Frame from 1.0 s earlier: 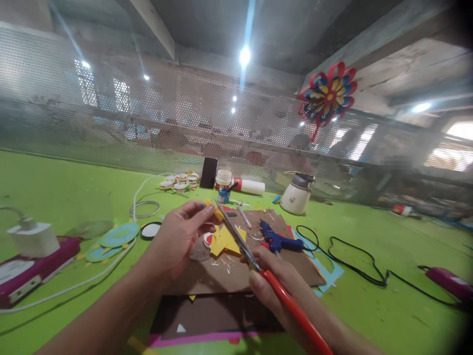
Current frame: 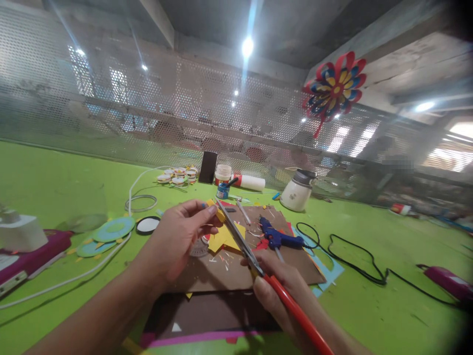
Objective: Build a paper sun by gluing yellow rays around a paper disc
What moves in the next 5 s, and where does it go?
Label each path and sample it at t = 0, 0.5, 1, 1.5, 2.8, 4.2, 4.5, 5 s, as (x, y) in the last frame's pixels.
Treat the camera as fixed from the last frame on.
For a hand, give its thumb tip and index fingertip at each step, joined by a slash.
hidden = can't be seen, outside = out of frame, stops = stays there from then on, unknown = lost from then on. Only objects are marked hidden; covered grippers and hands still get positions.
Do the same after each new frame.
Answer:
red and yellow handled scissors: (264, 275) (264, 276) (264, 276) (264, 276) (264, 278) (263, 280) (271, 275) (323, 310)
small yellow paper ray pieces: (219, 213) (219, 213) (220, 211) (219, 211) (218, 212) (219, 216) (219, 218) (231, 244)
left hand: (222, 207)/(220, 212) (222, 210)/(222, 214) (225, 212)/(223, 214) (225, 213)/(224, 216) (226, 214)/(222, 216) (224, 216)/(221, 220) (224, 216)/(219, 221) (233, 248)/(227, 253)
right hand: (253, 277)/(242, 268) (253, 275)/(243, 267) (253, 276)/(242, 265) (253, 277)/(242, 266) (253, 279)/(244, 269) (246, 282)/(242, 275) (255, 274)/(249, 272) (311, 326)/(287, 300)

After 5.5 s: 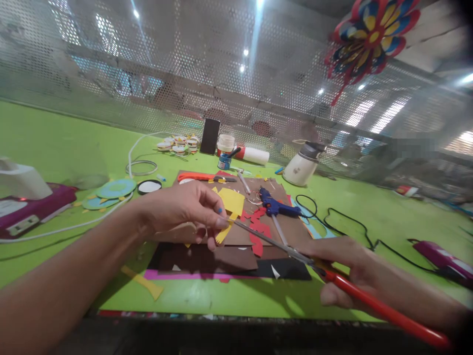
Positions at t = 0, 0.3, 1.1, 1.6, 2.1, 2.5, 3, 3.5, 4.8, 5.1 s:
red and yellow handled scissors: (319, 268) (321, 270) (321, 273) (317, 270) (323, 263) (353, 247) (353, 279) (319, 240) (322, 235) (322, 235)
small yellow paper ray pieces: (230, 219) (230, 220) (231, 221) (226, 219) (225, 198) (211, 178) (211, 182) (214, 189) (232, 216) (229, 217)
left hand: (230, 227)/(223, 230) (230, 227)/(225, 230) (230, 231)/(224, 232) (230, 224)/(221, 227) (225, 195)/(221, 195) (212, 178)/(207, 176) (209, 183)/(208, 179) (212, 190)/(212, 186) (237, 219)/(226, 224) (232, 225)/(221, 231)
right hand: (311, 293)/(287, 257) (315, 294)/(291, 255) (311, 300)/(284, 261) (307, 286)/(299, 266) (337, 273)/(306, 252) (351, 250)/(345, 243) (357, 282)/(351, 269) (321, 243)/(323, 234) (231, 224)/(235, 228) (233, 226)/(234, 230)

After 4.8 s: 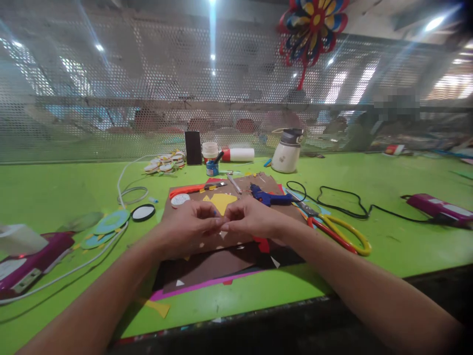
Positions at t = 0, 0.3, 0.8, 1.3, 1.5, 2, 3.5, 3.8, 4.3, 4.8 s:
small yellow paper ray pieces: (223, 221) (220, 222) (220, 211) (222, 210) (222, 209) (219, 208) (221, 205) (220, 207) (221, 211) (222, 211)
left hand: (227, 222)/(219, 230) (224, 230)/(215, 237) (221, 219)/(215, 226) (225, 216)/(221, 222) (227, 216)/(226, 226) (225, 213)/(226, 222) stops
right hand: (224, 228)/(228, 231) (226, 230)/(228, 234) (221, 209)/(222, 213) (221, 209)/(226, 215) (222, 211)/(225, 215) (222, 211)/(224, 213) (222, 200)/(224, 212) (221, 210)/(224, 213) stops

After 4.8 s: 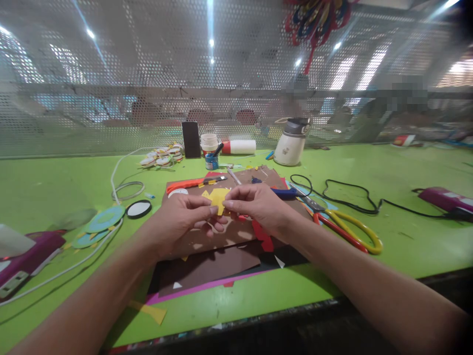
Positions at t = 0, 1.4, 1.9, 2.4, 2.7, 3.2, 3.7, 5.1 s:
small yellow paper ray pieces: (220, 208) (221, 208) (220, 205) (218, 198) (219, 199) (221, 199) (221, 204) (202, 188)
left hand: (224, 212)/(225, 216) (224, 209)/(223, 217) (223, 204)/(220, 212) (218, 201)/(219, 204) (221, 203)/(222, 209) (216, 202)/(218, 205) (227, 207)/(227, 215) (200, 190)/(203, 192)
right hand: (221, 207)/(226, 208) (220, 211)/(222, 215) (219, 204)/(222, 207) (219, 200)/(226, 203) (221, 195)/(222, 199) (224, 192)/(230, 195) (221, 203)/(227, 202) (224, 199)/(232, 198)

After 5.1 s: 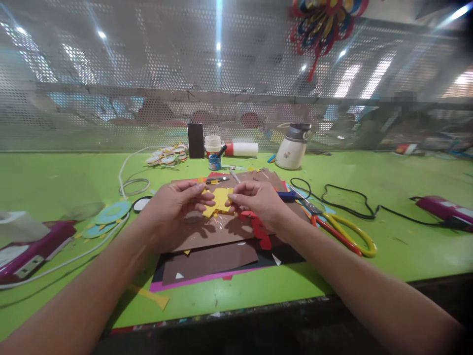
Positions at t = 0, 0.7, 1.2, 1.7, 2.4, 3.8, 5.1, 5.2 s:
small yellow paper ray pieces: (206, 186) (187, 183) (200, 191) (201, 197) hidden (199, 194) (206, 204) (206, 204)
white and red paper disc with yellow rays: hidden (202, 202) (202, 202) (207, 203) (207, 206) (218, 207) stops
yellow paper sheet: (223, 199) (223, 199) (223, 199) (223, 199) (228, 215) (234, 219) stops
jagged yellow paper scrap: hidden (209, 206) (209, 206) (208, 208) hidden (193, 222) hidden hidden
left hand: (204, 188)/(207, 190) (189, 181)/(189, 183) (203, 188)/(199, 197) (204, 200)/(198, 211) (199, 199)/(196, 212) (206, 196)/(202, 210) (214, 206)/(202, 222) (215, 206)/(207, 220)
right hand: (226, 197)/(234, 197) (230, 196)/(235, 198) (225, 202)/(228, 205) (229, 211)/(227, 213) (230, 208)/(228, 212) (224, 203)/(226, 206) stops

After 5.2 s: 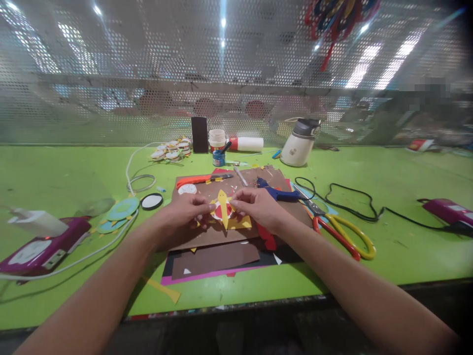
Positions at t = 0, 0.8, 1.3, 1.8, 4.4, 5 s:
white and red paper disc with yellow rays: (223, 210) (223, 207) (225, 210) (226, 213) (211, 195) (212, 198)
blue hot glue gun: (276, 193) (276, 193) (276, 193) (276, 193) (286, 174) (243, 191)
left hand: (220, 207)/(212, 220) (222, 205)/(221, 204) (222, 207)/(221, 202) (224, 210)/(224, 208) (209, 197)/(208, 194) (205, 199)/(209, 194)
right hand: (228, 204)/(232, 206) (229, 202)/(232, 204) (231, 197)/(233, 200) (227, 203)/(226, 208) (278, 171)/(272, 175) (245, 202)/(244, 205)

